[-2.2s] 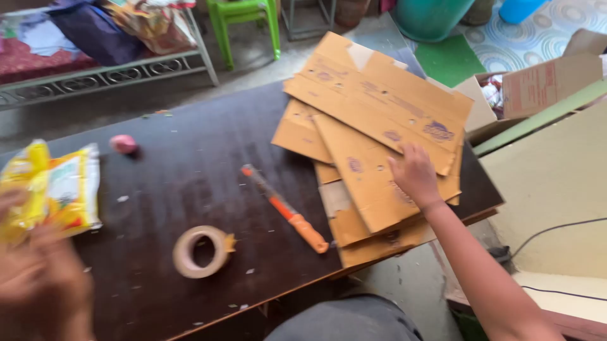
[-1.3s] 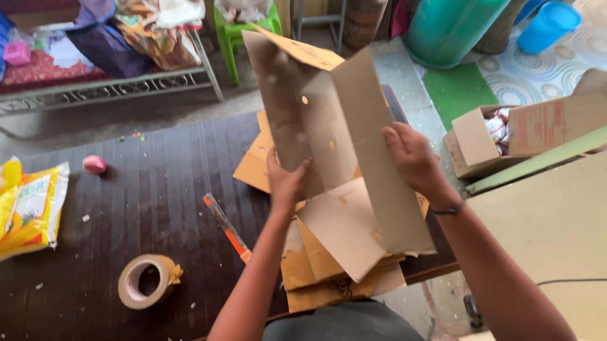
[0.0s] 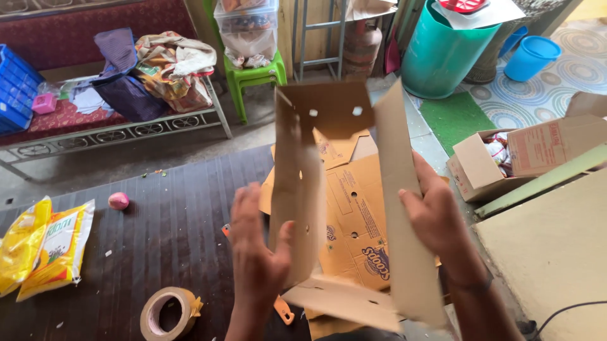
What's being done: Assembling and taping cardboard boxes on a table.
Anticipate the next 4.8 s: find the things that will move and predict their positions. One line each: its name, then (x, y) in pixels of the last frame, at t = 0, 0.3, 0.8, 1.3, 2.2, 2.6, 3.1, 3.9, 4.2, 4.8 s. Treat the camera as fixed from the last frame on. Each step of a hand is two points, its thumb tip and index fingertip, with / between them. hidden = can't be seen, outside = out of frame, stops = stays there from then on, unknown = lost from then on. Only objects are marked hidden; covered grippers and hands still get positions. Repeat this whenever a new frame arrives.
brown Scoops cardboard box: (346, 204) (336, 168) (321, 207) (349, 208) (337, 212) (338, 215) (341, 211) (347, 211) (336, 213) (342, 215)
left hand: (292, 225)/(256, 189) (303, 212)/(312, 191) (252, 190)/(273, 179) (284, 208)/(266, 190) (286, 224)/(262, 192) (299, 225)/(287, 187) (296, 198)/(289, 183) (306, 177)/(296, 153) (314, 169)/(300, 149) (305, 160)/(293, 144)
right hand: (402, 193)/(401, 152) (319, 251)/(314, 210) (427, 285)/(415, 247) (325, 288)/(320, 245) (385, 227)/(389, 193) (375, 232)/(368, 179) (345, 241)/(339, 218) (328, 156)/(363, 97) (326, 152)/(347, 125) (348, 146)/(341, 138)

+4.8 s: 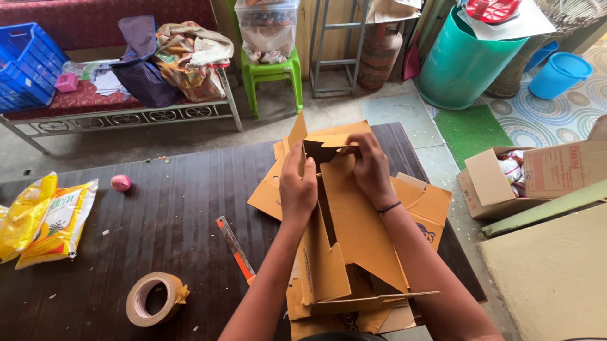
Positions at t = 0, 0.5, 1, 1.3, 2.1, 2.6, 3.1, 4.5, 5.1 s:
brown Scoops cardboard box: (346, 220) (344, 219) (341, 221) (342, 220) (334, 215) (339, 218) (331, 219) (332, 218) (333, 211)
left hand: (313, 160)/(302, 142) (331, 162)/(318, 137) (327, 159)/(327, 145) (325, 157)/(320, 138) (324, 152)/(324, 147) (321, 152)/(322, 147) (328, 163)/(331, 155) (339, 187)/(324, 154) (182, 310)/(162, 283)
right hand: (359, 148)/(352, 140) (345, 149)/(347, 141) (345, 155)/(348, 139) (346, 149)/(346, 139) (380, 301)/(378, 288) (375, 269)/(384, 270) (360, 260)/(367, 256) (322, 234)/(342, 205) (316, 224)/(332, 183)

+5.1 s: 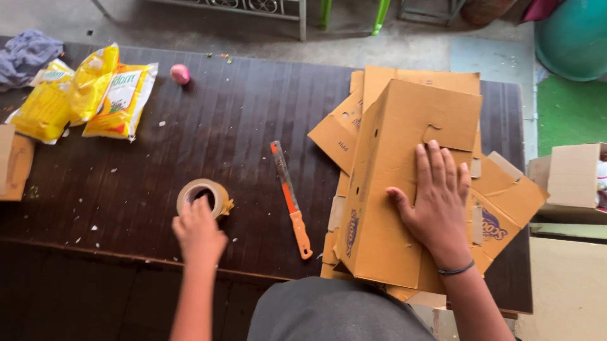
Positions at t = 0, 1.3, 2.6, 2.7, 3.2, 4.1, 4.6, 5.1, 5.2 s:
roll of brown packing tape: (203, 200) (560, 129) (542, 127) (538, 127) (530, 134) (475, 177) (461, 153) (468, 148) (479, 145)
left hand: (222, 224)/(208, 194) (491, 166)/(489, 162) (498, 170)/(494, 167) (499, 173)/(489, 170) (508, 182)/(483, 179) (464, 103)/(485, 121) (416, 190)/(417, 161) (425, 181)/(411, 160) (434, 178)/(418, 159)
right hand: (388, 188)/(422, 146) (517, 210)/(500, 206) (550, 210)/(538, 213) (550, 207)/(537, 209) (527, 191)/(516, 186) (487, 175)/(482, 172) (461, 171)/(460, 174) (457, 178)/(454, 184) (465, 177)/(459, 182)

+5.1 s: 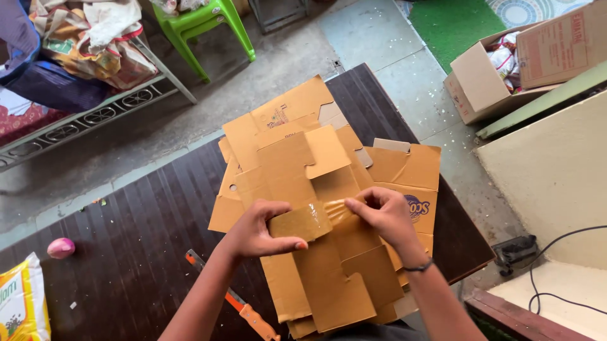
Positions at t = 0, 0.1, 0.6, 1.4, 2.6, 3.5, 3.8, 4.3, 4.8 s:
brown Scoops cardboard box: (322, 227) (322, 227) (326, 228) (317, 227) (305, 235) (288, 238) (262, 249) stops
roll of brown packing tape: (300, 224) (304, 218) (318, 205) (302, 213) (236, 240) (230, 243) (244, 240) (239, 245) (242, 248)
orange-handled knife: (233, 297) (233, 297) (233, 297) (233, 297) (233, 297) (233, 297) (233, 297) (258, 332) (213, 282)
left hand: (304, 247)/(287, 228) (310, 241)/(292, 224) (351, 214)/(318, 214) (314, 201)/(302, 209) (255, 230)/(235, 237) (245, 239)/(243, 222) (256, 233)/(255, 215) (252, 238)/(256, 220) (252, 233)/(256, 221)
right hand: (351, 202)/(354, 205) (358, 195)/(359, 199) (374, 188)/(376, 194) (341, 225)/(352, 189) (341, 219)/(342, 202) (331, 221)/(341, 214) (274, 283)/(273, 276) outside/(265, 340) (215, 317)/(210, 274)

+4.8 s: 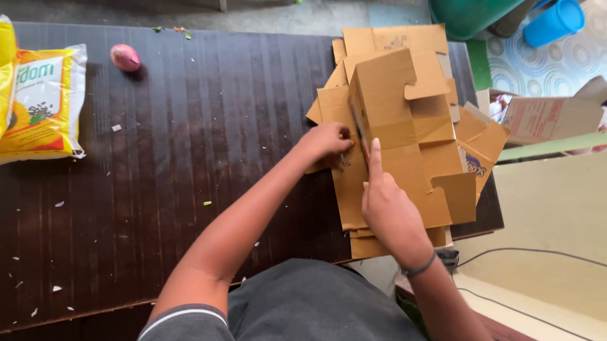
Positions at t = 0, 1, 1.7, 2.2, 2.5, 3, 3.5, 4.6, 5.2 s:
roll of brown packing tape: (324, 155) (321, 151) (314, 161) (327, 173) (326, 153) (314, 159) (309, 164) (312, 183) (310, 199)
orange-handled knife: (367, 156) (342, 168) stops
left hand: (351, 143)/(347, 137) (337, 138)/(335, 134) (330, 147)/(327, 146) (342, 156)/(339, 154) (344, 139)/(340, 137) (325, 139)/(325, 141) (317, 142)/(318, 144) (323, 162)/(322, 163) (314, 177)/(317, 178)
right hand: (367, 185)/(377, 145) (342, 199)/(351, 171) (385, 143)/(402, 119) (395, 133)/(398, 132) (389, 136)/(393, 132) (373, 139)/(379, 137) (366, 149)/(374, 139) (378, 132)/(391, 140) (392, 148)/(421, 132)

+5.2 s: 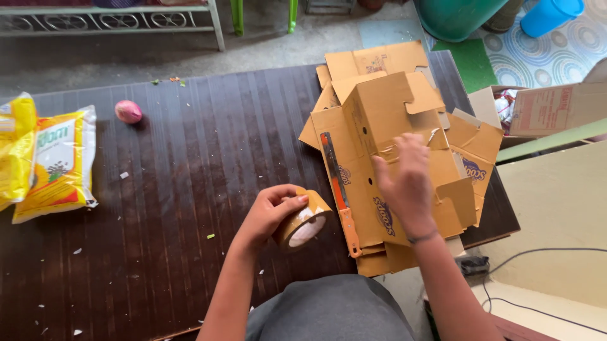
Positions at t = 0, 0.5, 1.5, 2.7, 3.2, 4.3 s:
brown Scoops cardboard box: (403, 156) (403, 156) (477, 178) (221, 219) (181, 237) (253, 191)
roll of brown packing tape: (303, 221) (351, 216) (418, 182) (179, 323) (181, 318) outside
left hand: (304, 199)/(308, 200) (334, 196)/(341, 196) (377, 154)/(388, 150) (171, 288)/(176, 260) (183, 309)/(188, 302) outside
right hand: (377, 162)/(402, 143) (462, 155)/(462, 147) (532, 136)/(491, 156) (291, 165)/(278, 162) (222, 194)/(230, 152) (253, 188)/(236, 166)

